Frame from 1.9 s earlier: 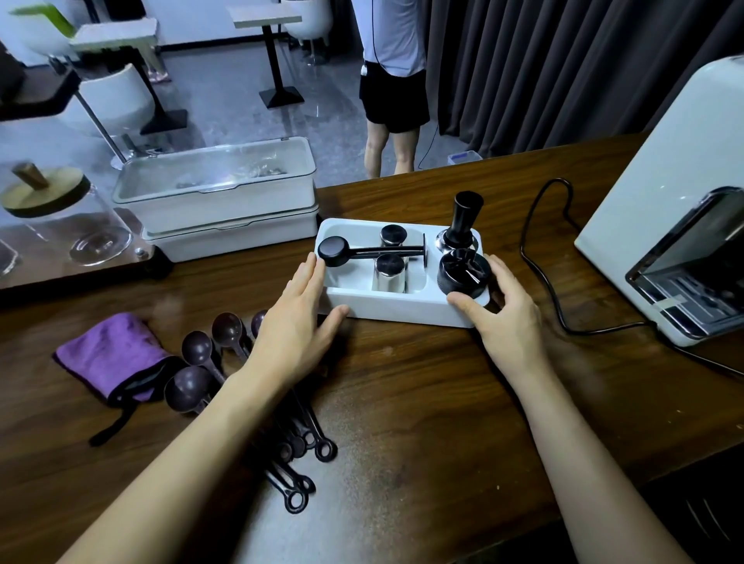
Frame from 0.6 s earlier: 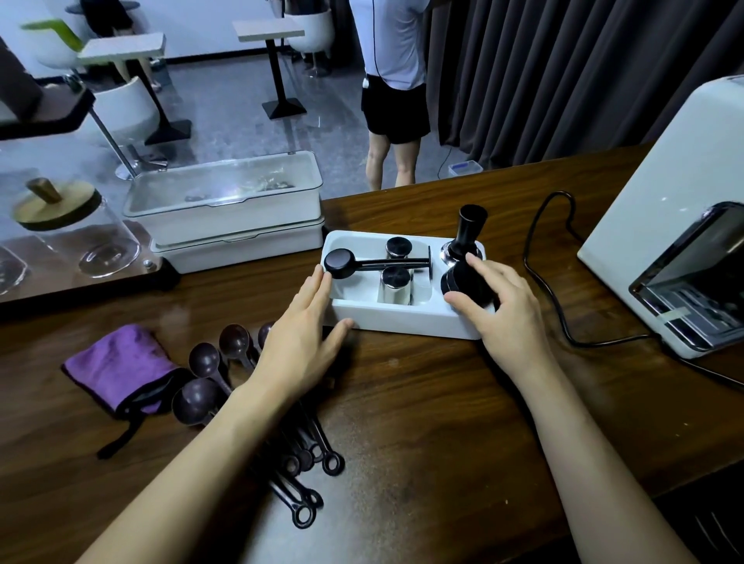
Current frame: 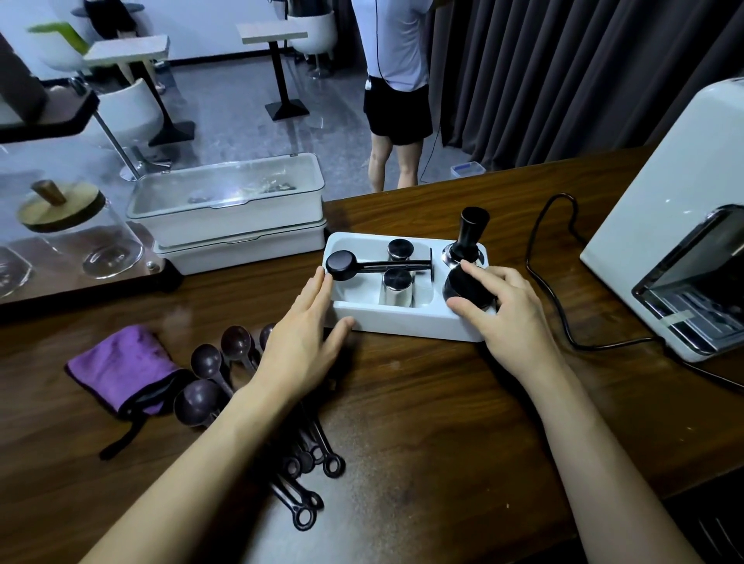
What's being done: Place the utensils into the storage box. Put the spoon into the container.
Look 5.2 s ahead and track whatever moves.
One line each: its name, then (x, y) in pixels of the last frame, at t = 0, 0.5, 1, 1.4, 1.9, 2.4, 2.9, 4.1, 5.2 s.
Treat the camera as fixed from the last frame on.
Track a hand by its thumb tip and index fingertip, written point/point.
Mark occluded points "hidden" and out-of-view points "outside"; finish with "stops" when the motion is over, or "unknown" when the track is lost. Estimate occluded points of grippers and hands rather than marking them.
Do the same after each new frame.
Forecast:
white coffee tool organizer: (407, 299) (408, 298) (406, 298) (419, 282) (415, 239) (403, 229) (400, 228) (407, 222) (407, 222)
round black coffee distributor: (468, 286) (470, 289) (453, 199) stops
left hand: (350, 318)/(327, 266) (348, 315)/(328, 265) (334, 305)/(312, 266) (352, 284)/(334, 250) (360, 248)/(337, 230) (352, 236)/(330, 220) (349, 232)/(329, 223) (61, 414)/(70, 377) outside
right hand: (455, 297)/(466, 259) (455, 303)/(466, 260) (458, 319)/(495, 280) (476, 299)/(495, 261) (467, 231)/(481, 196) (451, 220)/(462, 191) (451, 223)/(464, 195) (251, 360)/(263, 322) outside

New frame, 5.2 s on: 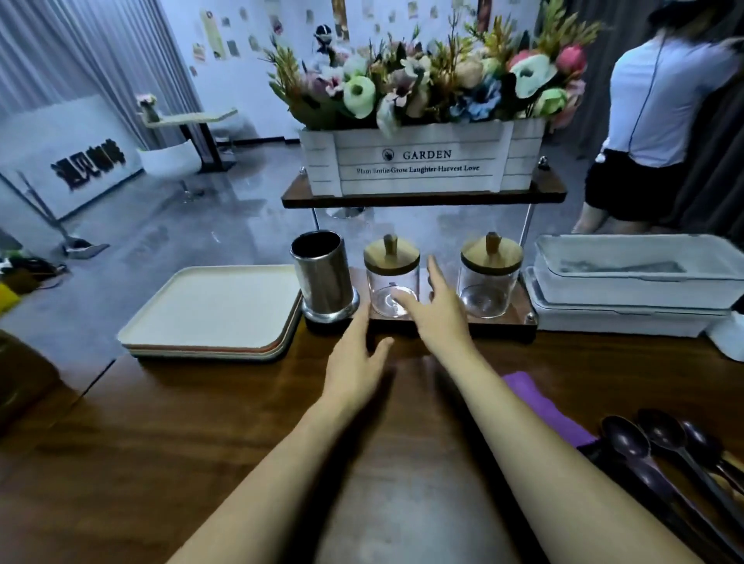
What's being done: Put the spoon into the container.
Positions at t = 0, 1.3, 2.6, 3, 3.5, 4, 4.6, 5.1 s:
clear glass jar: (393, 287) (447, 419) (526, 558) (528, 563) (529, 560) (531, 540) (531, 548) (541, 542)
wooden lid with knob: (392, 255) (450, 377) (548, 534) (548, 537) (555, 538) (666, 552) outside outside
left hand: (389, 337)/(366, 296) (453, 451)/(418, 370) outside/(496, 507) outside/(511, 516) outside/(517, 516) outside/(494, 507) outside/(505, 511) outside/(524, 505)
right hand: (392, 290)/(432, 254) (435, 436)/(467, 350) (557, 559)/(554, 510) (561, 553)/(553, 497) (570, 552)/(562, 509) (689, 555)/(682, 521) outside outside

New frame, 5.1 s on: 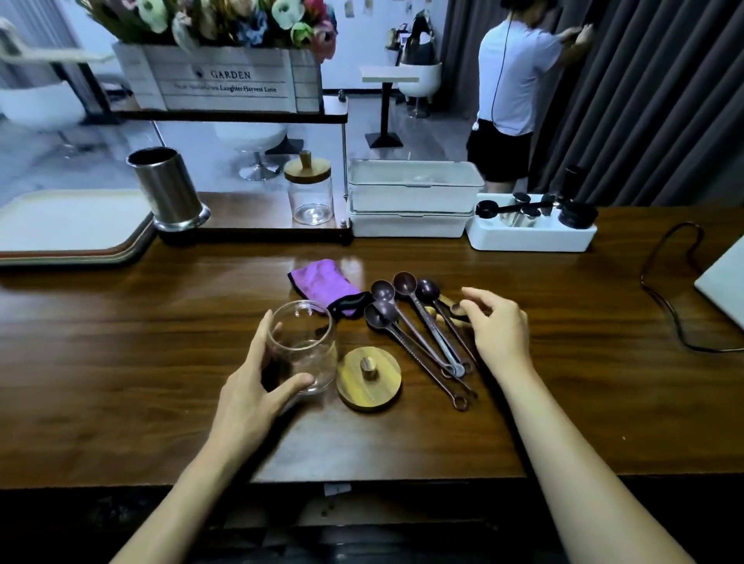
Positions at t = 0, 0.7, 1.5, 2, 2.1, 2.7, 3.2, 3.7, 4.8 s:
wooden lid with knob: (369, 377) (369, 377) (369, 377) (369, 377) (369, 377) (367, 377) (327, 302) (296, 319) (301, 321)
small brown wooden spoon: (453, 308) (463, 314) (324, 297) (331, 324) (248, 203) stops
right hand: (467, 299)/(465, 288) (465, 294)/(447, 281) (330, 293)/(308, 269) (324, 320)/(306, 307) (337, 320)/(319, 307) (363, 378)/(357, 350) (326, 294)/(324, 278) (293, 312)/(291, 301) (305, 342)/(312, 298)

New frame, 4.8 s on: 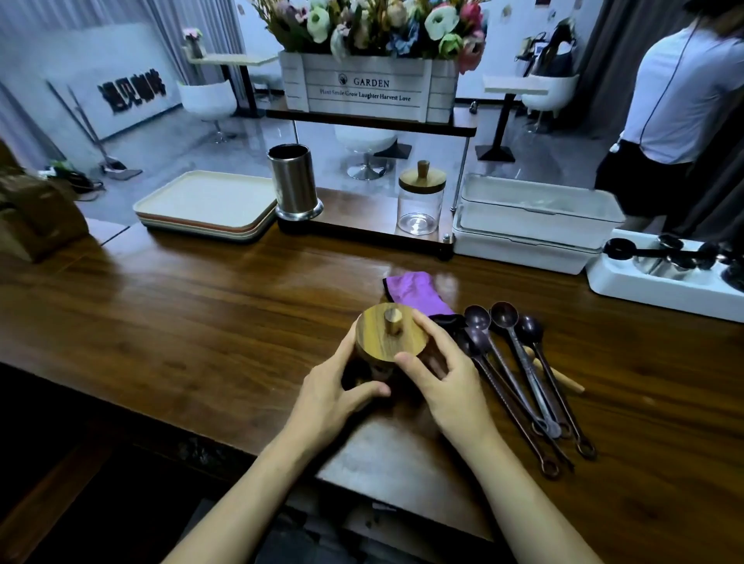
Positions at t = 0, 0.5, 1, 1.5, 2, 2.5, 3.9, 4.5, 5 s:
clear glass jar: (391, 358) (369, 294) (355, 200) stops
wooden lid with knob: (392, 331) (368, 258) (354, 168) stops
clear glass jar: (420, 208) (420, 208) (420, 208) (420, 208) (420, 208) (415, 207) (424, 421) (420, 420) (414, 414)
wooden lid with knob: (422, 178) (422, 178) (422, 178) (422, 178) (422, 178) (422, 178) (427, 378) (425, 377) (423, 371)
left hand: (390, 388)/(364, 314) (363, 311)/(348, 253) (354, 208)/(343, 170) (354, 199)/(343, 168) (344, 210)/(328, 186) (346, 244)/(343, 220) (415, 437)/(398, 365) (431, 438)/(405, 352) (426, 437)/(408, 355)
right hand: (394, 356)/(408, 312) (368, 300)/(390, 256) (352, 201)/(364, 184) (354, 196)/(372, 182) (400, 203)/(418, 196) (392, 200)/(447, 192) (417, 445)/(449, 370) (419, 382)/(425, 345) (422, 374)/(425, 341)

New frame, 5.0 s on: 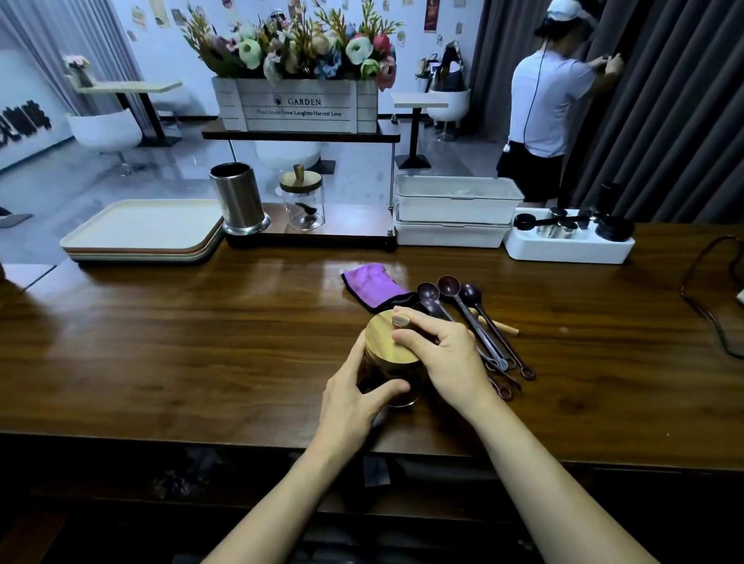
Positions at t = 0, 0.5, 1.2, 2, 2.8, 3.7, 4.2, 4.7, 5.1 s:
clear glass jar: (394, 373) (394, 374) (395, 373) (401, 360) stops
wooden lid with knob: (395, 335) (396, 335) (399, 334) (547, 334) hidden hidden (574, 344) stops
small dark long-handled measuring spoon: (495, 329) (495, 329) (495, 329) (495, 329) (495, 329) (495, 329) (494, 325) (510, 321) (524, 319)
right hand: (396, 334)/(393, 308) (397, 332)/(392, 308) (402, 329)/(394, 309) (554, 327)/(558, 317) (511, 319)/(509, 306) (501, 331)/(506, 324) (497, 330)/(495, 327) (502, 339)/(497, 335) (493, 347)/(491, 338)

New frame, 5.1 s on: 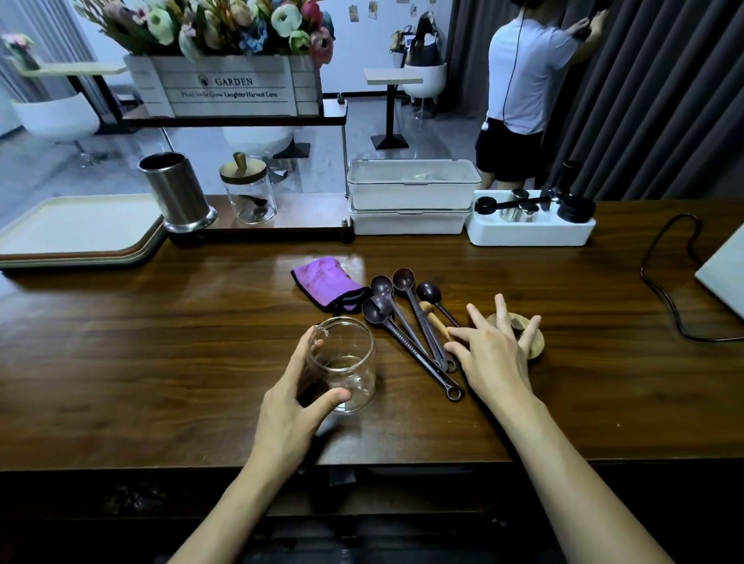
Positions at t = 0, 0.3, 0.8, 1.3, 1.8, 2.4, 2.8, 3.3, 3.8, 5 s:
wooden lid with knob: (523, 336) (523, 336) (523, 336) (523, 336) (523, 336) (523, 336) (523, 336) (523, 336) (523, 336) (481, 336)
small light wooden spoon: (437, 322) (436, 325) (437, 326) (437, 324) (448, 287) (336, 335) (336, 342) (354, 350) (357, 346) (359, 368)
right hand: (447, 342)/(446, 332) (451, 340)/(450, 341) (459, 341)/(456, 339) (456, 333)/(456, 332) (479, 290)/(473, 280) (371, 320)/(365, 318) (364, 318)/(361, 318) (354, 327)/(340, 311) (360, 321)/(347, 314) (482, 330)/(489, 315)

